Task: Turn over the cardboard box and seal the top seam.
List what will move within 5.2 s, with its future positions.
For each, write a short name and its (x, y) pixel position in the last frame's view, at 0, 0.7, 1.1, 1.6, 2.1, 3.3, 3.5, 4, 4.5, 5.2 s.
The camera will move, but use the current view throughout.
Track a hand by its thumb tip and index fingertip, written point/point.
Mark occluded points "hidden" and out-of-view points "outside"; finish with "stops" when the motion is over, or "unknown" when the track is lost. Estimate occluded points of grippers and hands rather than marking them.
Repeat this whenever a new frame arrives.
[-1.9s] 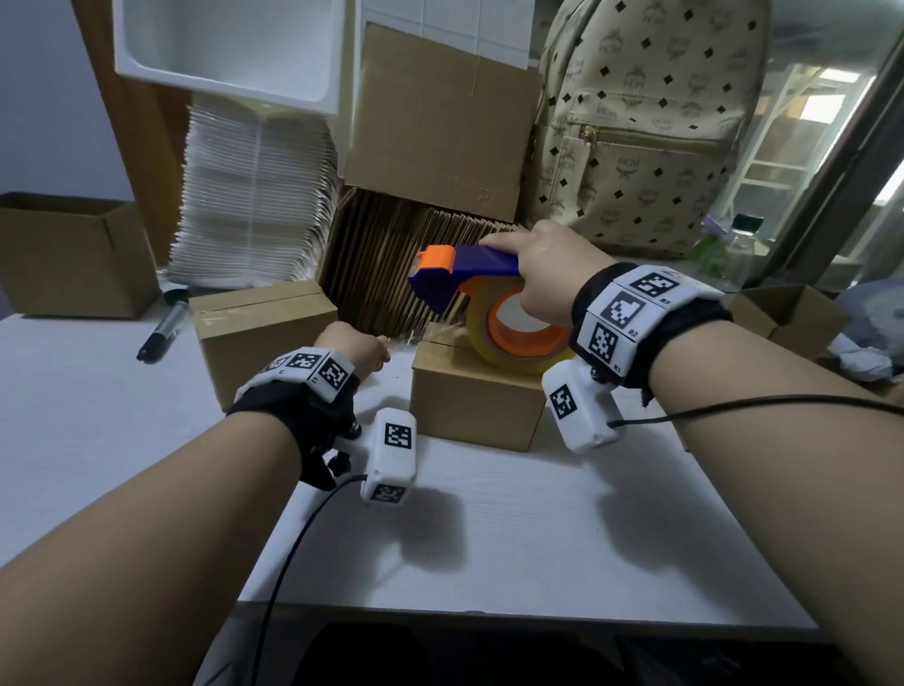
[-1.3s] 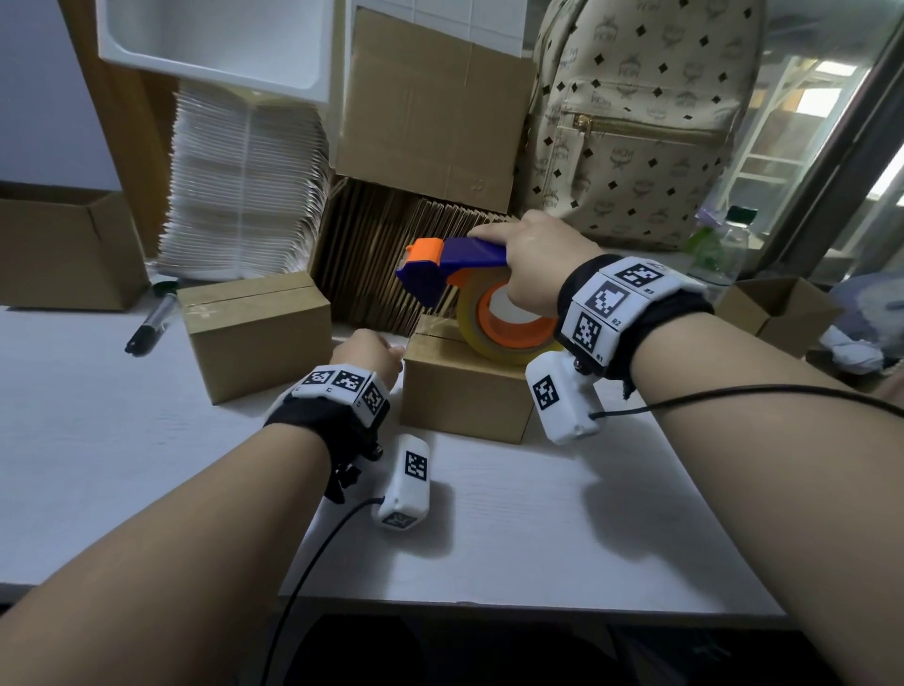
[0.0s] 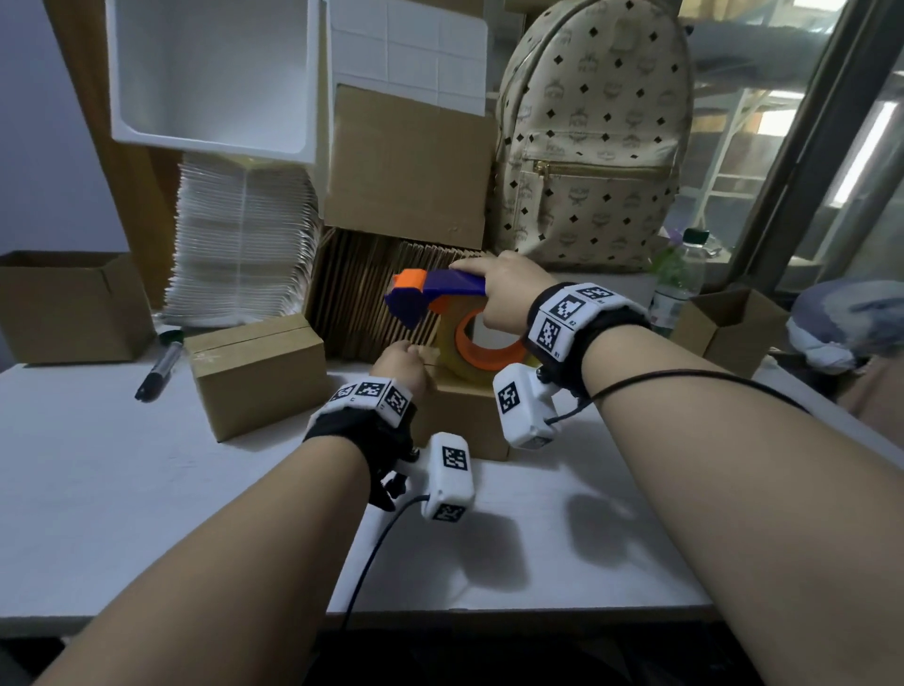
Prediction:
blue and orange tape dispenser: (463, 314) (491, 304) (523, 310) (570, 340) (591, 378) (581, 388) (586, 393) (584, 374) (545, 382) (560, 378)
small low cardboard box: (463, 409) (472, 408) (481, 410) (482, 405) (479, 405) (455, 415) (460, 415) (459, 412) (439, 408) (432, 407)
left hand: (410, 346)/(411, 348) (417, 359)/(414, 360) (426, 362)/(425, 344) (431, 366)/(444, 337) (428, 374)/(438, 346) (425, 377)/(448, 364) (439, 379)/(448, 368) (404, 375)/(446, 355) (415, 361)/(426, 353) (458, 370)/(461, 345)
right hand: (488, 309)/(452, 258) (512, 333)/(520, 259) (548, 327)/(537, 252) (603, 342)/(563, 280) (625, 372)/(577, 320) (613, 385)/(567, 328) (618, 387)/(571, 334) (617, 367)/(574, 326) (574, 373)/(533, 336) (590, 372)/(545, 329)

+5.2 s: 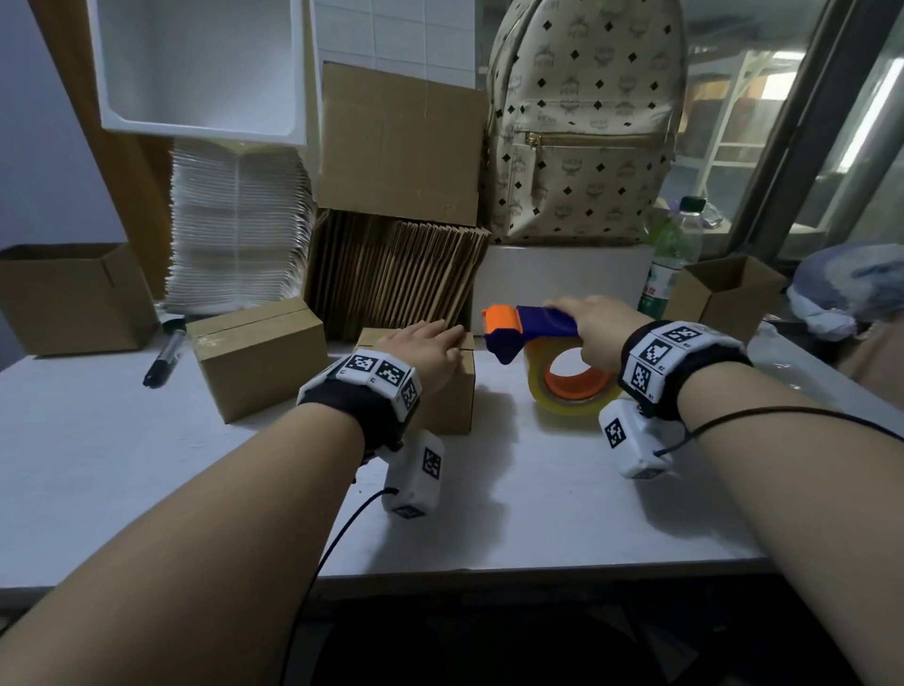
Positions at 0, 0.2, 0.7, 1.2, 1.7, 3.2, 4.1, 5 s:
blue and orange tape dispenser: (557, 349) (570, 353) (580, 353) (546, 354) (519, 336) (562, 324) (558, 355) (547, 350)
small low cardboard box: (431, 383) (431, 384) (431, 385) (428, 385) (429, 382) (432, 380) (411, 372) (444, 360)
left hand: (455, 345)/(457, 321) (456, 347)/(460, 323) (485, 394)/(465, 320) (464, 406)/(462, 316) (465, 405)/(461, 318) (467, 407)/(475, 362) (489, 386)/(474, 366) (456, 308)/(449, 307)
right hand: (586, 342)/(541, 302) (601, 342)/(556, 305) (606, 337)/(556, 304) (556, 326)/(519, 304) (537, 320)/(509, 296) (590, 319)/(577, 289) (588, 353)/(577, 300) (571, 356)/(574, 329)

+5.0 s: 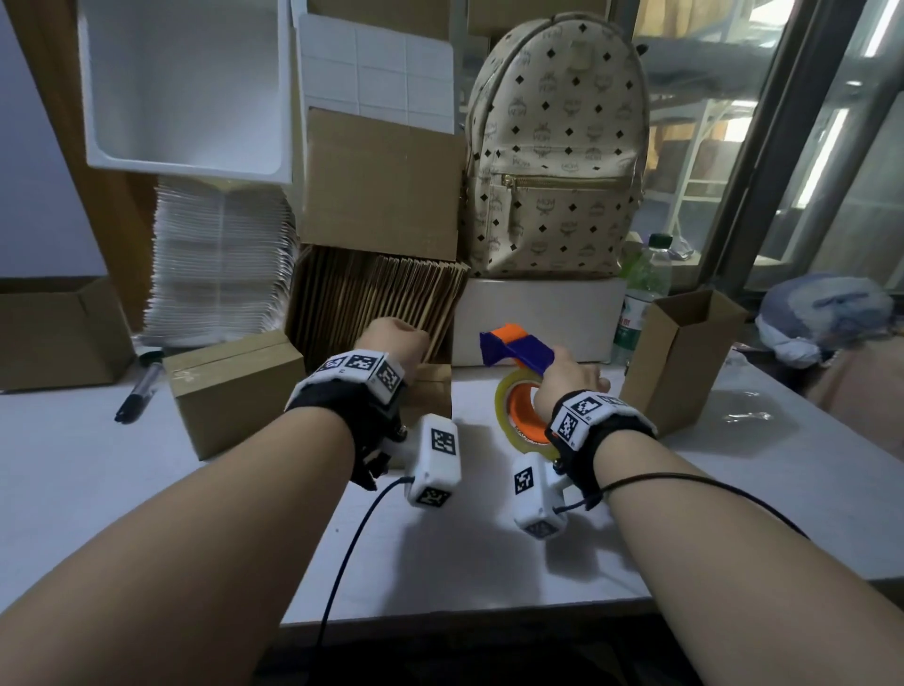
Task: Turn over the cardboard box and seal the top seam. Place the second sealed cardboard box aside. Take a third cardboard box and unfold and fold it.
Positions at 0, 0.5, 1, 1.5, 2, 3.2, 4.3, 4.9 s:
blue and orange tape dispenser: (525, 382) (517, 387) (517, 385) (516, 386) (512, 382) (680, 333) (607, 326) (497, 340)
small low cardboard box: (424, 393) (420, 421) (385, 343) (402, 412) (406, 380) (384, 386) stops
taller cardboard box: (681, 359) (681, 359) (681, 359) (681, 359) (681, 359) (799, 379) (686, 420) (459, 504)
left hand: (435, 342)/(429, 341) (429, 424)/(416, 359) (411, 337)/(359, 322) (413, 410)/(406, 356) (415, 370)/(424, 335) (635, 360)/(644, 309) (545, 332)/(538, 334) (440, 345)/(427, 356)
right hand: (549, 388)/(551, 361) (544, 387)/(547, 362) (541, 387)/(547, 362) (539, 388)/(546, 362) (539, 376)/(545, 357) (710, 343)/(692, 302) (640, 355)/(622, 296) (528, 362)/(502, 319)

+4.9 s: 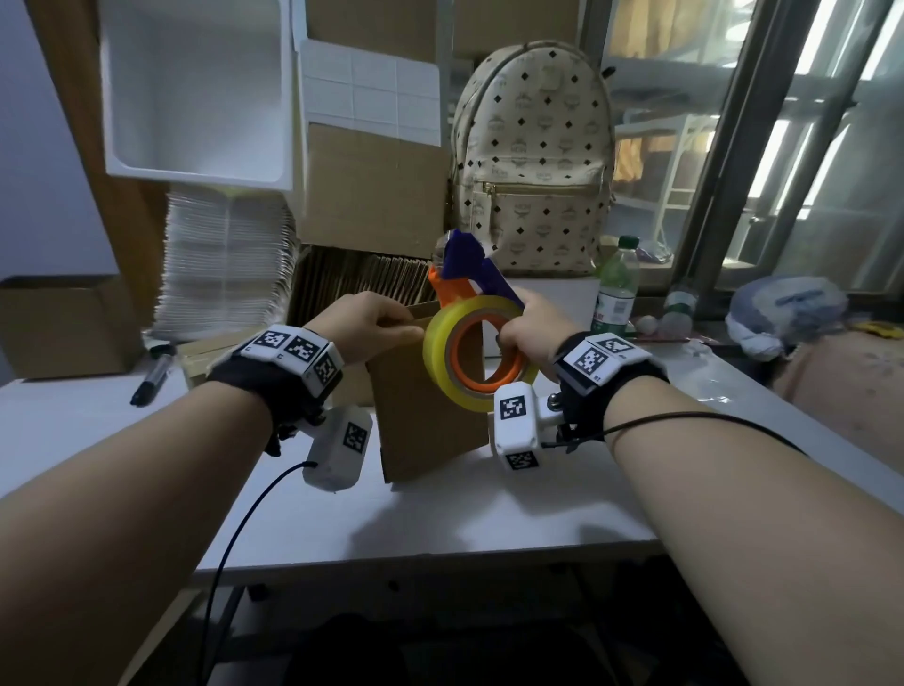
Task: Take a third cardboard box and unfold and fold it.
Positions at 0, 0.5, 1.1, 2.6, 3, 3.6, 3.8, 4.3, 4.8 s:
blue and orange tape dispenser: (475, 322) (506, 328) (510, 329) (510, 334) (511, 330) (519, 329) (520, 331) (509, 335) (510, 336)
taller cardboard box: (424, 397) (445, 387) (447, 375) (455, 366) stops
left hand: (425, 327)/(414, 338) (456, 332)/(445, 340) (456, 313)/(434, 327) (420, 317)/(417, 308) (441, 309)/(423, 306) (440, 295)/(435, 317) (443, 303)/(432, 316) (463, 299)/(452, 286) (438, 314)/(442, 322)
right hand: (501, 342)/(478, 304) (529, 347)/(505, 313) (530, 336)/(510, 309) (530, 339)/(503, 298) (529, 340)/(501, 297) (536, 345)/(509, 302) (541, 347)/(510, 304) (537, 347)/(502, 301) (532, 342)/(502, 300)

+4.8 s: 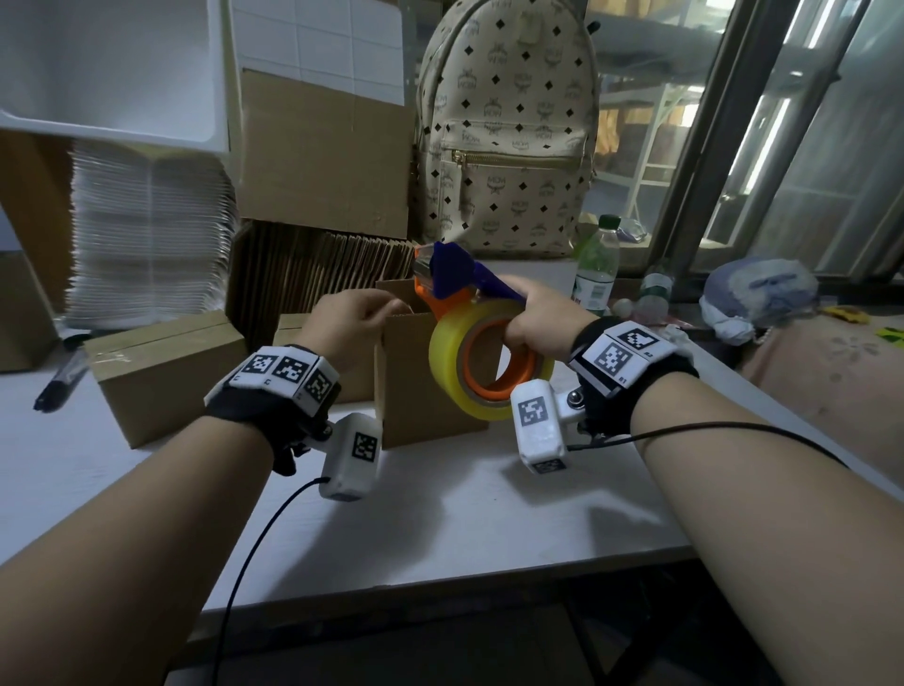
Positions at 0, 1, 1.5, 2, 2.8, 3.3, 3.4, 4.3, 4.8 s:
taller cardboard box: (421, 371) (411, 373) (405, 376) (406, 378) (427, 372) (414, 378) (413, 379) (429, 397) (427, 401)
left hand: (399, 305)/(405, 313) (410, 356)/(415, 347) (414, 329)/(425, 330) (410, 299)/(410, 293) (414, 320)/(376, 271) (413, 323)/(392, 284) (415, 322)/(395, 295) (416, 324)/(409, 300) (398, 317)/(407, 315)
right hand: (506, 338)/(473, 289) (493, 353)/(462, 305) (486, 356)/(459, 313) (495, 350)/(474, 325) (510, 343)/(504, 320) (484, 349)/(465, 297) (485, 347)/(460, 299) (504, 355)/(485, 337) (501, 354)/(485, 337)

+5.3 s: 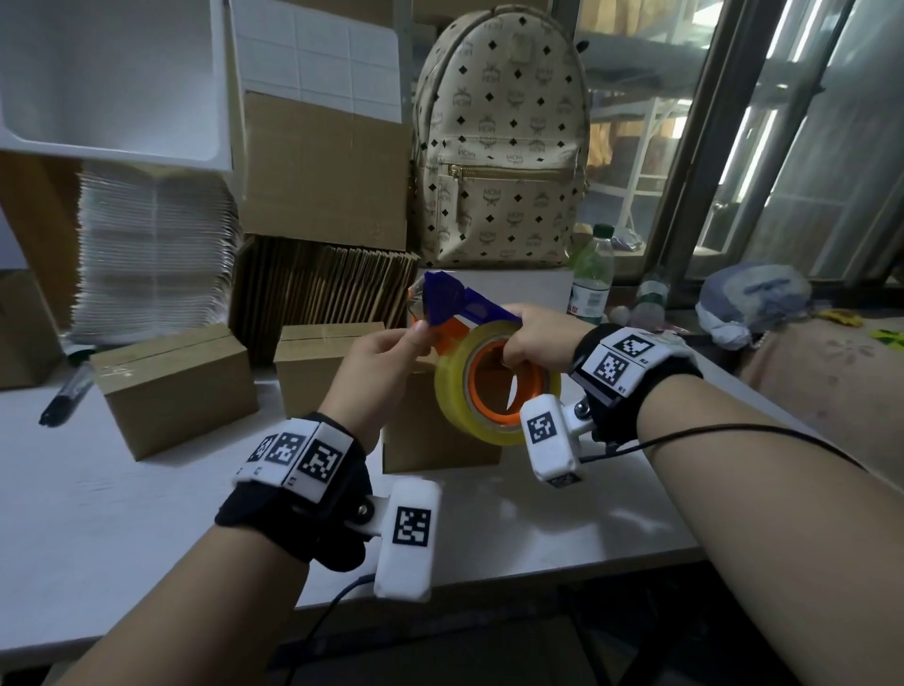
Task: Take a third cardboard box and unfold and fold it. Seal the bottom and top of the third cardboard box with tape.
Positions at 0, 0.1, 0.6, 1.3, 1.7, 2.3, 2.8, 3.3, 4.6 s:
blue and orange tape dispenser: (484, 355) (484, 356) (484, 356) (480, 354) (481, 354) (514, 328) (483, 276) (473, 289) (463, 296)
left hand: (424, 315)/(446, 334) (426, 316)/(443, 331) (413, 335)/(403, 306) (392, 328)/(401, 324) (395, 330)/(397, 330) (392, 365)/(407, 338) (392, 336)/(408, 304) (391, 323)/(396, 312) (366, 321)/(374, 314)
right hand: (498, 363)/(484, 345) (499, 362)/(483, 344) (498, 363)/(483, 343) (496, 359)/(479, 346) (497, 360)/(479, 346) (531, 326)/(515, 314) (511, 267)/(478, 237) (489, 282)/(446, 245) (492, 271)/(446, 254)

